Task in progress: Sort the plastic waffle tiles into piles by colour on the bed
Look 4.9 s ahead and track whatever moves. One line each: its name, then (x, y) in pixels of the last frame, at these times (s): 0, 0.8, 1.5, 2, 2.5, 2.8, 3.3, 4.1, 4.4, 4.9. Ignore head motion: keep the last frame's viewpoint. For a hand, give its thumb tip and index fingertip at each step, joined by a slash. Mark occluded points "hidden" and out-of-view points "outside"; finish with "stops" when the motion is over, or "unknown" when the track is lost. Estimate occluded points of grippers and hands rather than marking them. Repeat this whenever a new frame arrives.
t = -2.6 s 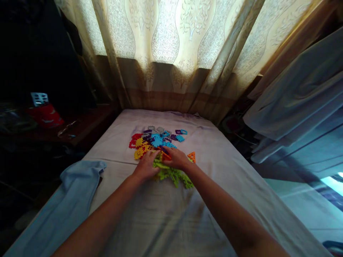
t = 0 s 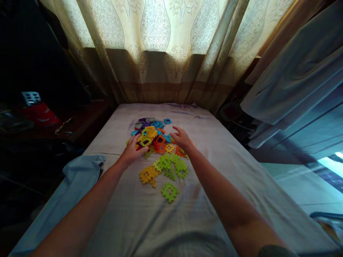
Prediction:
pile of multicoloured waffle tiles: (158, 148) (152, 142) (151, 154) (153, 154) (152, 154) (154, 154) (151, 157) (153, 153) (150, 146) (153, 147)
left hand: (147, 152)/(141, 138) (145, 144)/(139, 136) (147, 124)/(145, 125) (142, 117)/(137, 118) (151, 117)/(148, 120) (144, 132)/(144, 131) (151, 131)/(146, 133) (148, 184)/(143, 159) (148, 165)/(141, 151) (141, 157)/(132, 148)
right hand: (169, 134)/(171, 127) (170, 135)/(172, 129) (148, 127)/(151, 122) (157, 116)/(161, 116) (148, 120)/(147, 118) (156, 130)/(152, 128) (151, 133)/(154, 133) (189, 180)/(188, 160) (171, 162)/(170, 151) (170, 163)/(174, 153)

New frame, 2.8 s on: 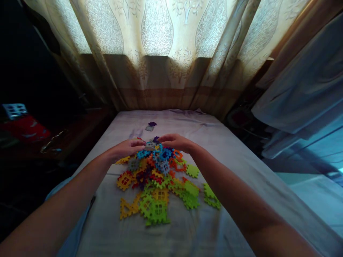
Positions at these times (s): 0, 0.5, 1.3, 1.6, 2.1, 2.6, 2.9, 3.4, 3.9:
pile of multicoloured waffle tiles: (158, 175) (155, 176) (157, 173) (154, 164) (157, 164) (154, 160) (152, 153) (156, 149) (152, 152)
left hand: (146, 149)/(146, 146) (153, 145)/(148, 146) (152, 215)/(145, 180) (151, 188)/(142, 170) (142, 178)/(132, 166) (171, 207)/(168, 180) (181, 179)/(177, 165) (154, 146)/(149, 142) (147, 153)/(140, 148)
right hand: (160, 144)/(156, 142) (154, 147)/(157, 146) (203, 210)/(199, 181) (179, 185)/(177, 169) (178, 185)/(181, 170) (170, 149)/(171, 144) (194, 159)/(190, 155) (183, 164)/(188, 152) (159, 134)/(162, 130)

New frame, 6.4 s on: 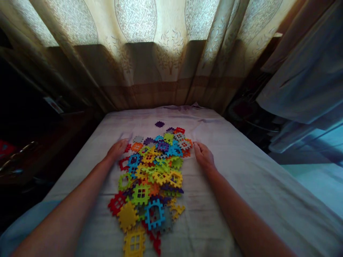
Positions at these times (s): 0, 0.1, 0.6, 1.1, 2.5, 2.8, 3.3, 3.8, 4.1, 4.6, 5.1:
pile of multicoloured waffle tiles: (154, 175) (154, 173) (163, 171) (161, 174) (171, 156) stops
yellow triangular tile: (177, 210) (177, 210) (177, 210) (177, 210) (177, 210) (177, 210) (192, 186) (179, 207) (180, 212) (179, 216) (223, 161)
solid yellow square tile: (128, 216) (128, 216) (128, 216) (138, 229) (161, 188) stops
yellow window tile: (135, 243) (135, 243) (135, 243) (142, 253) (167, 195) stops
blue open frame tile: (154, 214) (154, 214) (154, 214) (159, 209) (179, 178) stops
left hand: (130, 138)/(132, 138) (134, 141)/(135, 140) (151, 132)/(152, 134) (141, 253)/(141, 191) (148, 233)/(151, 214) (142, 231)/(147, 217) (142, 229)/(146, 219) (142, 228)/(147, 218) (147, 209)/(149, 201) (158, 187)/(153, 173) (160, 189)/(155, 174)
right hand: (194, 143)/(191, 143) (192, 146)/(189, 145) (196, 145)/(192, 143) (157, 247)/(151, 200) (207, 203)/(203, 203) (209, 194)/(204, 185) (204, 198)/(202, 196) (193, 216)/(191, 215) (199, 202)/(197, 210) (181, 218)/(183, 211) (223, 165)/(226, 165)

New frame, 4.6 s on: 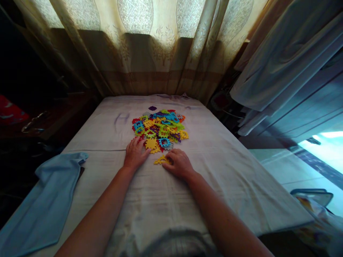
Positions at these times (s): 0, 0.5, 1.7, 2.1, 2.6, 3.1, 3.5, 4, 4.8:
yellow triangular tile: (162, 161) (196, 132) hidden (193, 131) stops
yellow cut-out tile: hidden (184, 136) (184, 134) (199, 130) (196, 133) (198, 134) (200, 134) hidden hidden
solid yellow square tile: (152, 143) (152, 143) (152, 143) (152, 143) (152, 143) (152, 143) (156, 147) (195, 128) (202, 134)
left hand: (149, 149)/(146, 140) (151, 150)/(147, 141) (151, 150)/(146, 144) (151, 150)/(147, 144) (151, 150)/(147, 145) (153, 151)/(148, 144) (156, 153)/(153, 143) (157, 153)/(153, 142) (155, 155)/(152, 146)
right hand: (163, 164)/(165, 160) (196, 135)/(199, 137) (186, 139)/(184, 137) (199, 134)/(198, 133) (196, 137)/(196, 135) (188, 132)/(185, 131) (162, 145)/(160, 142) (198, 128)/(199, 126) (208, 134)/(209, 132)

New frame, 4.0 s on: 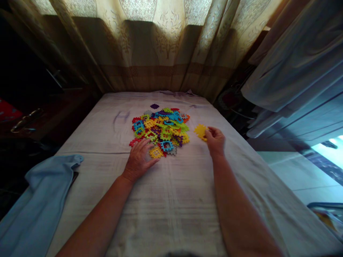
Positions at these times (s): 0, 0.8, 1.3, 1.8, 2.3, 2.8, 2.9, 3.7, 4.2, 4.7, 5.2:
solid yellow square tile: (201, 131) (209, 137) (209, 137) (209, 137) hidden hidden hidden hidden hidden hidden hidden
yellow window tile: (156, 153) (156, 153) (156, 151) (155, 150) (204, 134) (202, 137) stops
yellow square waffle tile: hidden hidden hidden hidden hidden hidden (184, 139) (176, 145) (177, 144) (179, 144) (213, 139)
blue open frame tile: (167, 146) (167, 146) (167, 146) (167, 146) (167, 146) (167, 146) (167, 146) (155, 161) stops
left hand: (158, 158)/(153, 146) (156, 160)/(153, 150) (155, 157)/(152, 148) (153, 155)/(152, 148) (152, 154)/(151, 143) (152, 155)/(151, 143) (152, 155)/(151, 144) (155, 158)/(156, 149) stops
right hand: (205, 131)/(205, 129) (215, 137)/(216, 135) (201, 132)/(198, 130) (160, 151)/(157, 150) (208, 133)/(205, 138) (207, 134)/(205, 133) (192, 135)/(191, 132) (178, 143)/(180, 140) (182, 148)/(182, 139) (179, 151)/(180, 139) (204, 142)/(215, 136)

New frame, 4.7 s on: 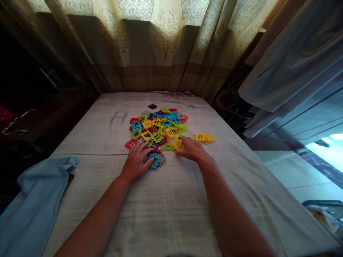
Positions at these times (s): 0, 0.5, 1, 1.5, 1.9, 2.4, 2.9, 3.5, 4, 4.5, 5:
yellow square waffle tile: (177, 144) (211, 139) (209, 143) (209, 143) (209, 143) (209, 143) (209, 143) (209, 143) hidden hidden hidden
yellow open frame tile: hidden hidden (178, 140) (176, 144) (187, 141) (166, 149) (194, 134) (208, 139) (208, 139) (208, 139) hidden
red waffle tile: hidden hidden hidden hidden (177, 136) (153, 150) (152, 151) (153, 151) (151, 162) (146, 157) hidden
blue open frame tile: (154, 161) (154, 161) (154, 161) (154, 161) (154, 161) (154, 161) (154, 161) (154, 161) (157, 161) (152, 158) (148, 157)
small yellow waffle tile: hidden hidden hidden hidden hidden hidden hidden (171, 133) (171, 133) (170, 134) (186, 125)
left hand: (152, 158)/(153, 149) (152, 158)/(153, 149) (152, 158)/(153, 149) (152, 158)/(153, 150) (152, 158)/(153, 150) (151, 154)/(149, 145) (147, 151)/(149, 149) (152, 155)/(151, 151) (159, 167)/(159, 152) (151, 155)/(151, 144) (154, 159)/(151, 143)
right hand: (177, 151)/(179, 139) (202, 142)/(212, 136) (184, 141)/(180, 139) (178, 147)/(177, 147) (192, 138)/(190, 139) (169, 145)/(168, 148) (198, 131)/(196, 133) (218, 134)/(215, 134) (178, 142)/(179, 143) (173, 139)/(174, 135) (193, 127)/(191, 126)

